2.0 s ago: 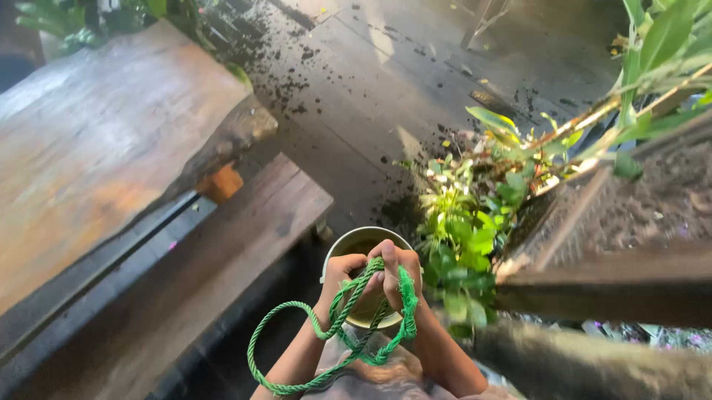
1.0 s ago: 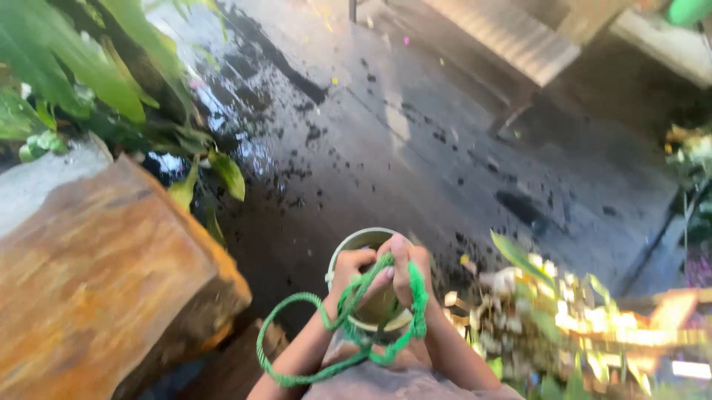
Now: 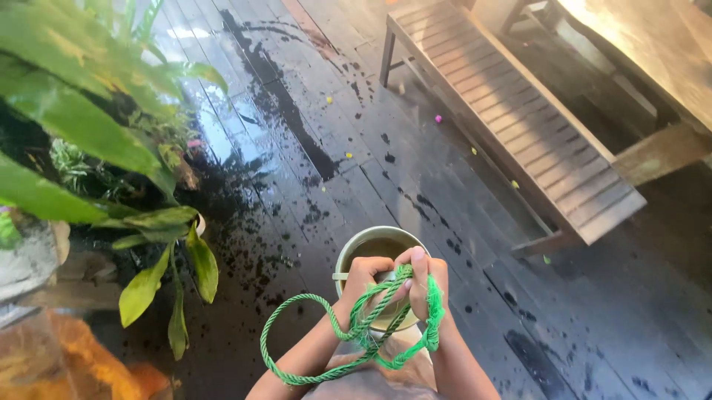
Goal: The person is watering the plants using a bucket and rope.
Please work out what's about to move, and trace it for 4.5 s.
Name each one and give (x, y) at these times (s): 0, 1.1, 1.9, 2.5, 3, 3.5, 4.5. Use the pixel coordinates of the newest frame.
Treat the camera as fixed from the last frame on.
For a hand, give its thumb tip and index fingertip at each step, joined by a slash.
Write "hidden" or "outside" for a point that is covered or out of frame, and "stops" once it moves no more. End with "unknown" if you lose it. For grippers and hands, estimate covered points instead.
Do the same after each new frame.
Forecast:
plastic bucket with green rope: (384, 278) (436, 35) outside outside outside outside outside
left hand: (410, 285)/(393, 279) (452, 31)/(440, 42) outside outside outside outside outside
right hand: (419, 250)/(399, 272) (451, 3)/(441, 29) outside outside outside outside outside

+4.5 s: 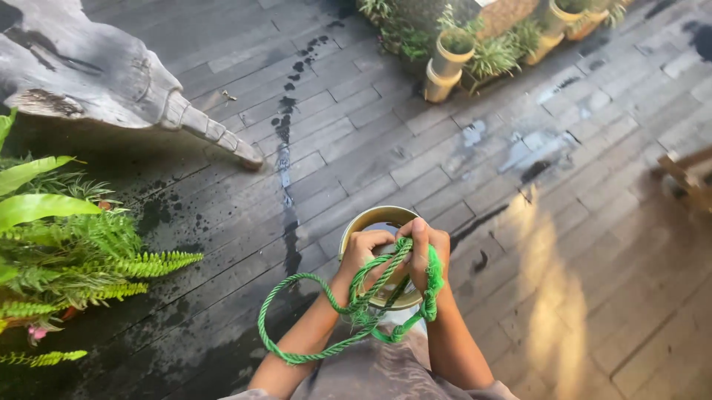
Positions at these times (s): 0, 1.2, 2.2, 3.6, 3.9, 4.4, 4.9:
plastic bucket with green rope: (387, 258) outside outside outside outside outside outside
left hand: (405, 257)/(395, 247) outside outside outside outside outside outside
right hand: (421, 219)/(399, 241) outside outside outside outside outside outside

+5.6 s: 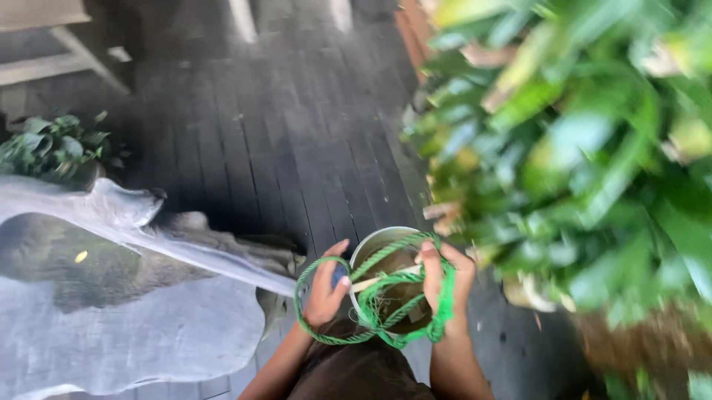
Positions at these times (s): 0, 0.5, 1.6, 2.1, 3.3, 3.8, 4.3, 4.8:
plastic bucket with green rope: (398, 280) (347, 146) (163, 61) outside (57, 36) (54, 86) (62, 95) (37, 82)
left hand: (345, 278)/(343, 244) (306, 178)/(308, 168) (181, 139)/(183, 138) (141, 40)/(115, 25) (118, 56)/(114, 60) (120, 105)/(119, 109) (130, 119)/(132, 120) (102, 94)/(97, 98)
right hand: (427, 245)/(420, 249) (364, 95)/(362, 109) outside outside (19, 14)/(23, 13) (6, 68)/(11, 66) (8, 85)/(11, 84) (1, 72)/(7, 68)

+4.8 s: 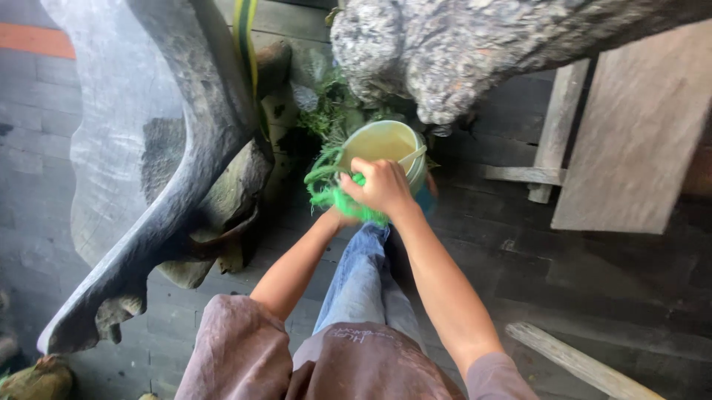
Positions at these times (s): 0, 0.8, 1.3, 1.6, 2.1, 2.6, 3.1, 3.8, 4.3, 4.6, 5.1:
plastic bucket with green rope: (386, 167) (546, 252) outside outside outside hidden hidden outside outside outside outside
left hand: (377, 210)/(380, 200) (494, 298)/(500, 286) (672, 320)/(678, 310) outside outside outside outside outside outside outside outside
right hand: (343, 177)/(359, 177) (547, 352)/(563, 304) outside outside outside unknown

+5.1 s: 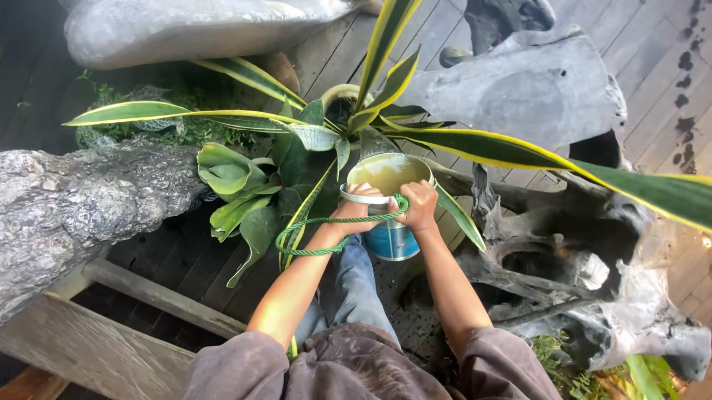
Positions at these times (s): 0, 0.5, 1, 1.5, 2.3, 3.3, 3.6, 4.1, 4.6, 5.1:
plastic bucket with green rope: (390, 202) (392, 203) (395, 207) (354, 216) (335, 213) (339, 202) (272, 270) outside outside outside
left hand: (389, 214)/(382, 207) (391, 213)/(386, 200) (393, 215)/(390, 198) (370, 250)/(364, 242) (330, 222)/(319, 216) (312, 226)/(304, 214) (287, 282)/(271, 278) outside outside outside
right hand: (388, 197)/(404, 197) (389, 192)/(403, 191) (391, 190)/(406, 189) (361, 243)/(375, 230) (303, 222)/(309, 202) (273, 238)/(292, 207) (255, 298)/(269, 268) outside outside outside

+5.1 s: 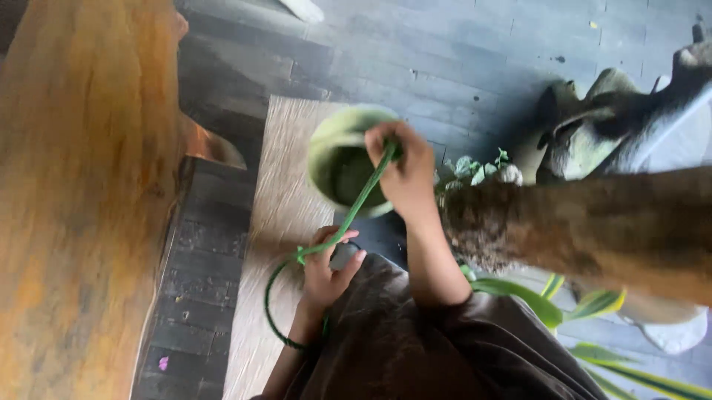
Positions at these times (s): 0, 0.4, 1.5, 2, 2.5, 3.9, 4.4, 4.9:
plastic bucket with green rope: (358, 160) outside outside outside outside outside outside outside
left hand: (362, 252)/(354, 232) (359, 127)/(353, 103) outside outside outside outside outside outside
right hand: (371, 136)/(379, 139) outside outside outside outside outside outside outside

